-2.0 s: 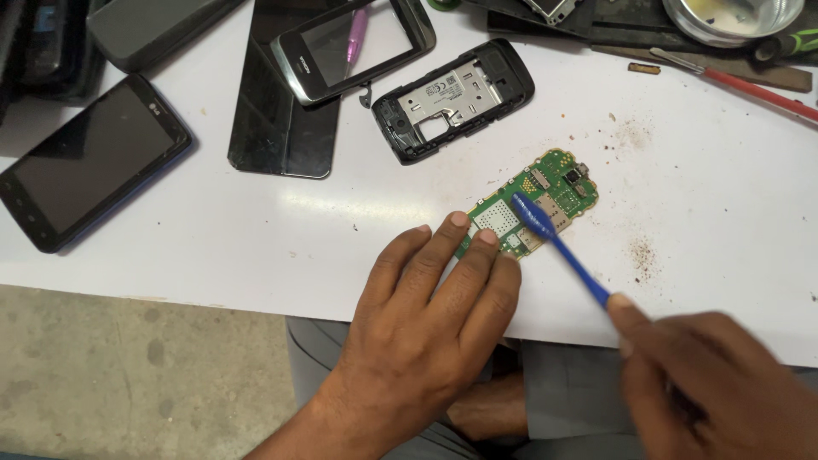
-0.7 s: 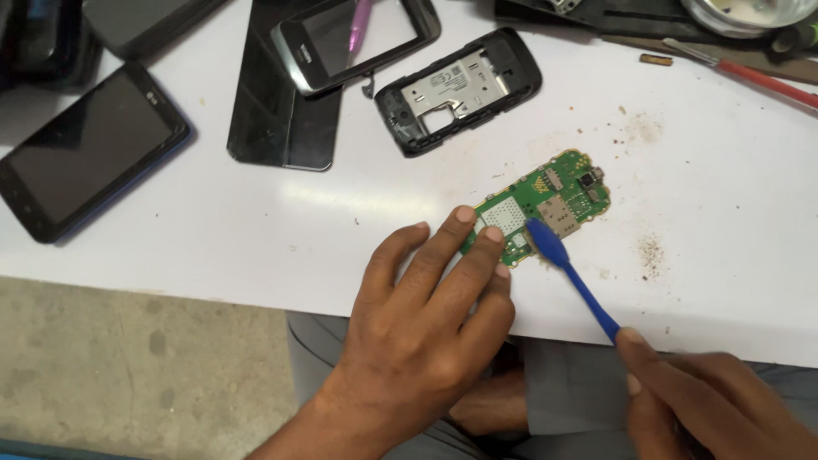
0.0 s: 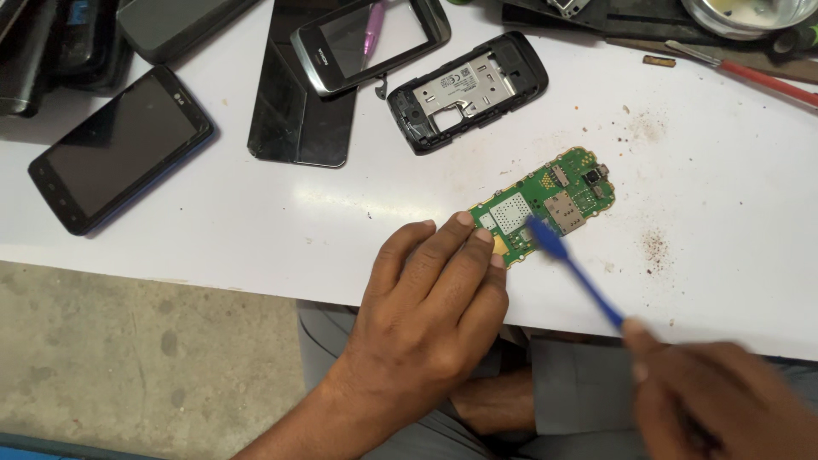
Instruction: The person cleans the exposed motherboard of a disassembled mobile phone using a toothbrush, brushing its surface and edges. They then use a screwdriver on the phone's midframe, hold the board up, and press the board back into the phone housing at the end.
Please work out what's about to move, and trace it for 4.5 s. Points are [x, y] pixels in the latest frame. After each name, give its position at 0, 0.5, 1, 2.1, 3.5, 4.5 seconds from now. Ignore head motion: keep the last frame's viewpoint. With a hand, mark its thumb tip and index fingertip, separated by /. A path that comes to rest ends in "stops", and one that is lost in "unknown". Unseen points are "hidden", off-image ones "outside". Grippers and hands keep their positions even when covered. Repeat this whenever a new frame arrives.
blue toothbrush: [601, 303] [588, 321] [581, 317] [569, 317] [573, 307] [548, 314]
left hand: [492, 274]/[490, 271] [495, 278]/[490, 271] [497, 274]/[492, 273] [491, 275]/[493, 254] [504, 188]/[501, 160] [517, 189]/[506, 170]
right hand: [646, 378]/[641, 337] [634, 383]/[629, 346] [629, 387]/[622, 347] [616, 401]/[604, 343] [611, 373]/[598, 326] [596, 387]/[586, 334]

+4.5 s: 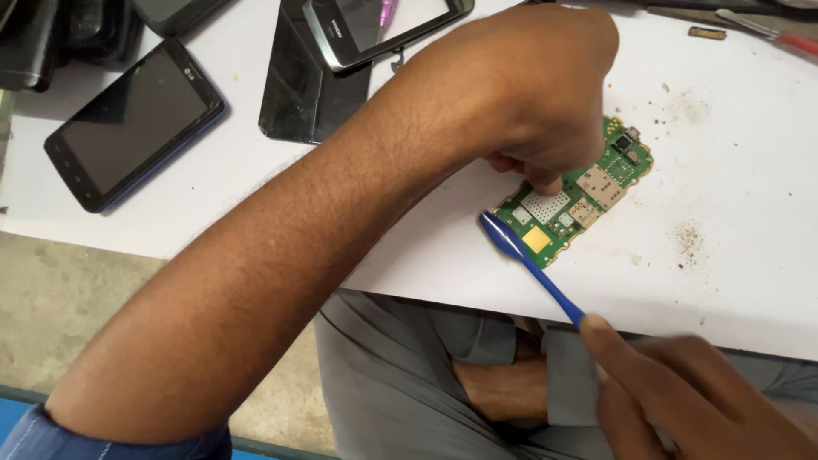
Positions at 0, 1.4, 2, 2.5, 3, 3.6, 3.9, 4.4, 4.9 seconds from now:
blue toothbrush: [566, 304] [610, 313] [570, 271] [575, 265] [573, 264] [647, 289] [665, 287] [640, 308] outside
left hand: [539, 173]/[529, 152] [537, 171]/[527, 154] [537, 170]/[528, 151] [535, 172]/[526, 152] [535, 171]/[523, 154] [538, 172]/[523, 151] [540, 172]/[525, 148] [532, 178]/[539, 141] [567, 113]/[559, 114]
right hand: [613, 381]/[605, 326] [653, 364]/[632, 322] [636, 346]/[623, 305] [635, 340]/[621, 302] [637, 336]/[622, 300] [696, 351]/[684, 313] [709, 343]/[700, 305] [704, 365]/[693, 328] [792, 275]/[790, 250]

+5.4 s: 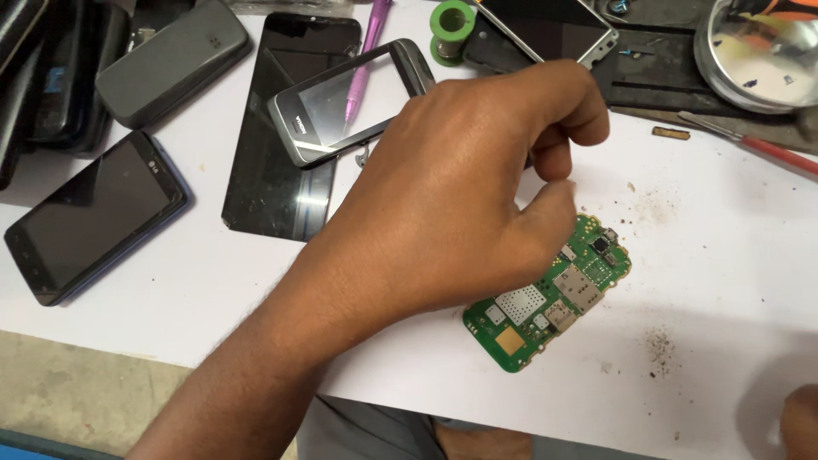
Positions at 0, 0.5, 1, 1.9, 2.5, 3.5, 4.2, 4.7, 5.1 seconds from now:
blue toothbrush: [797, 274] [783, 298] [632, 391] [603, 386] [648, 376] [623, 419] [619, 374] [701, 346] [688, 363]
left hand: [553, 187]/[587, 140] [514, 284]/[506, 182] [512, 373]/[456, 260] [502, 374]/[444, 270] [505, 371]/[450, 268] [503, 370]/[444, 270] stops
right hand: [784, 357]/[769, 344] [814, 366]/[782, 364] [650, 428]/[683, 421] [613, 433]/[638, 433] [634, 423]/[658, 424] [662, 440]/outside [627, 429]/[653, 419] [694, 386]/[721, 378] [689, 399]/[725, 391]

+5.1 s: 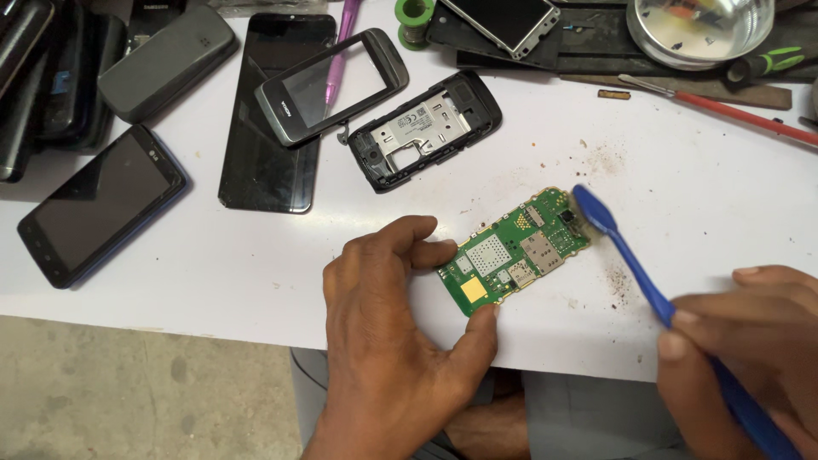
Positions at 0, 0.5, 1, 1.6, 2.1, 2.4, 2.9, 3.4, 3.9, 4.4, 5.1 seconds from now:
blue toothbrush: [656, 302] [691, 301] [726, 308] [732, 319] [690, 341] [689, 339] [724, 355] [697, 352] [714, 307] [700, 334] [689, 341]
green phone motherboard: [514, 252] [513, 253] [529, 245] [532, 261] [531, 282] [535, 294] [533, 278] [503, 269] [508, 275] [504, 314] [519, 350]
left hand: [483, 315]/[420, 222] [483, 316]/[424, 221] [549, 292]/[504, 213] [569, 297]/[522, 212] [563, 313]/[520, 231] [570, 324]/[532, 238] [566, 310]/[525, 229] [546, 299]/[500, 219] [458, 217]/[536, 200] [461, 225]/[553, 245] [487, 257]/[572, 298]
right hand: [659, 334]/[688, 321] [727, 323]/[738, 321] [750, 309]/[754, 317] [729, 331]/[724, 301] [709, 367]/[694, 324] [705, 365]/[691, 326] [724, 375]/[711, 340] [732, 364]/[706, 331] [728, 339]/[716, 300] [726, 357]/[712, 314] [707, 355]/[696, 313]

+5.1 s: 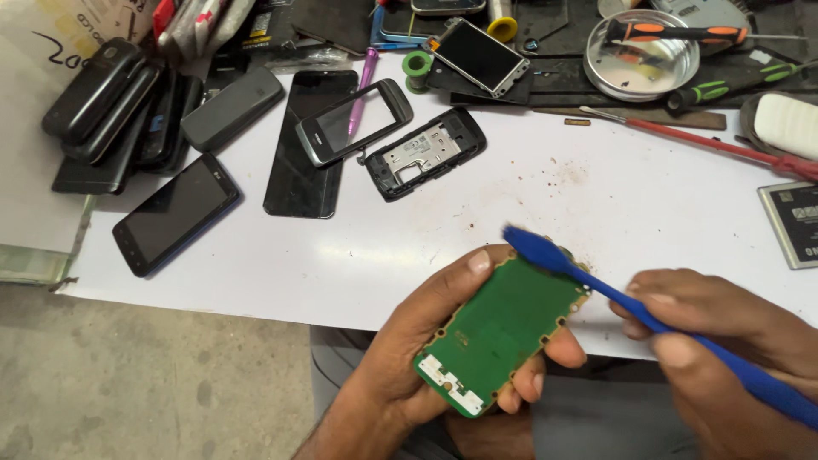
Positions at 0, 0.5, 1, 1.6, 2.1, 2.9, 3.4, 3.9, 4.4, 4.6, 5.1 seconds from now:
blue toothbrush: [645, 317] [661, 308] [701, 246] [654, 219] stops
green phone motherboard: [502, 327] [497, 314] [495, 280] [412, 279] [518, 312] [574, 71] [600, 45] [557, 102] [532, 163] [549, 139] [596, 57]
black phone midframe with metal plate: [426, 153] [426, 153] [426, 153] [426, 153] [426, 153] [426, 153] [426, 153] [426, 153] [428, 139] [427, 134] [375, 138]
left hand: [475, 249]/[546, 283] [470, 240]/[544, 268] [441, 223]/[526, 220] [360, 231]/[448, 216] [508, 245]/[548, 250] [449, 153]/[422, 101] [394, 147]/[360, 80] [443, 170]/[417, 76] [455, 167]/[421, 82] [444, 164]/[411, 77] [352, 131]/[359, 89]
right hand: [674, 339]/[663, 302] [699, 342]/[680, 308] [725, 283]/[713, 257] [773, 221]/[725, 153] [584, 316]/[544, 216] [592, 151]/[616, 65] [606, 121]/[639, 49] [587, 158]/[616, 68] [571, 211]/[583, 119] [584, 194]/[610, 101] [613, 133]/[651, 59]

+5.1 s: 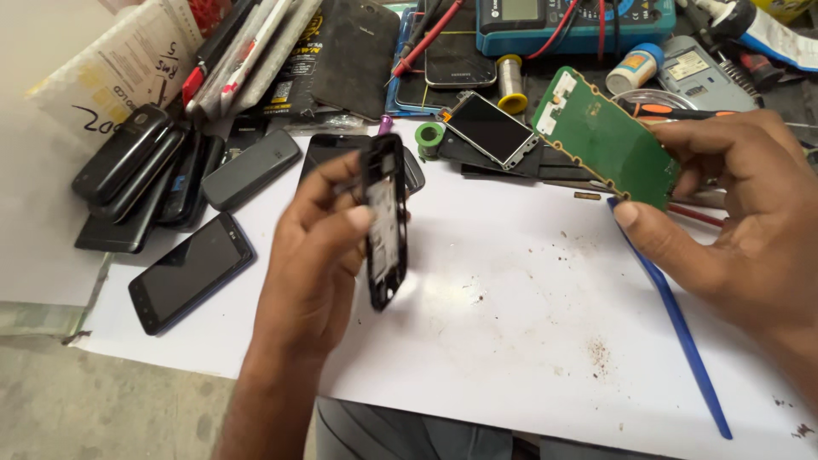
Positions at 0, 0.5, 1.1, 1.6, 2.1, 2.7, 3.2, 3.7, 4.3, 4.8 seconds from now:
green phone motherboard: [606, 138] [591, 162] [529, 247] [525, 256] [522, 264] [506, 267] [508, 274] [511, 275] [489, 202] [593, 210]
black phone midframe with metal plate: [386, 221] [407, 296] [415, 301] [414, 303] [411, 305] [391, 303] [382, 295] [389, 289] [419, 283] [465, 269]
left hand: [363, 213]/[372, 164] [356, 275]/[418, 235] [365, 285]/[422, 247] [363, 289]/[417, 250] [360, 294]/[414, 250] [336, 289]/[400, 240] [466, 324]/[404, 222] [471, 320]/[403, 218] [397, 233]/[422, 221] [516, 248]/[464, 195]
right hand: [624, 212]/[662, 143] [612, 227]/[644, 150] [567, 304]/[583, 210] [569, 305]/[577, 218] [565, 315]/[569, 226] [562, 314]/[574, 203] [568, 316]/[580, 197] [575, 314]/[580, 198] [594, 267]/[607, 168] [600, 248]/[571, 197]

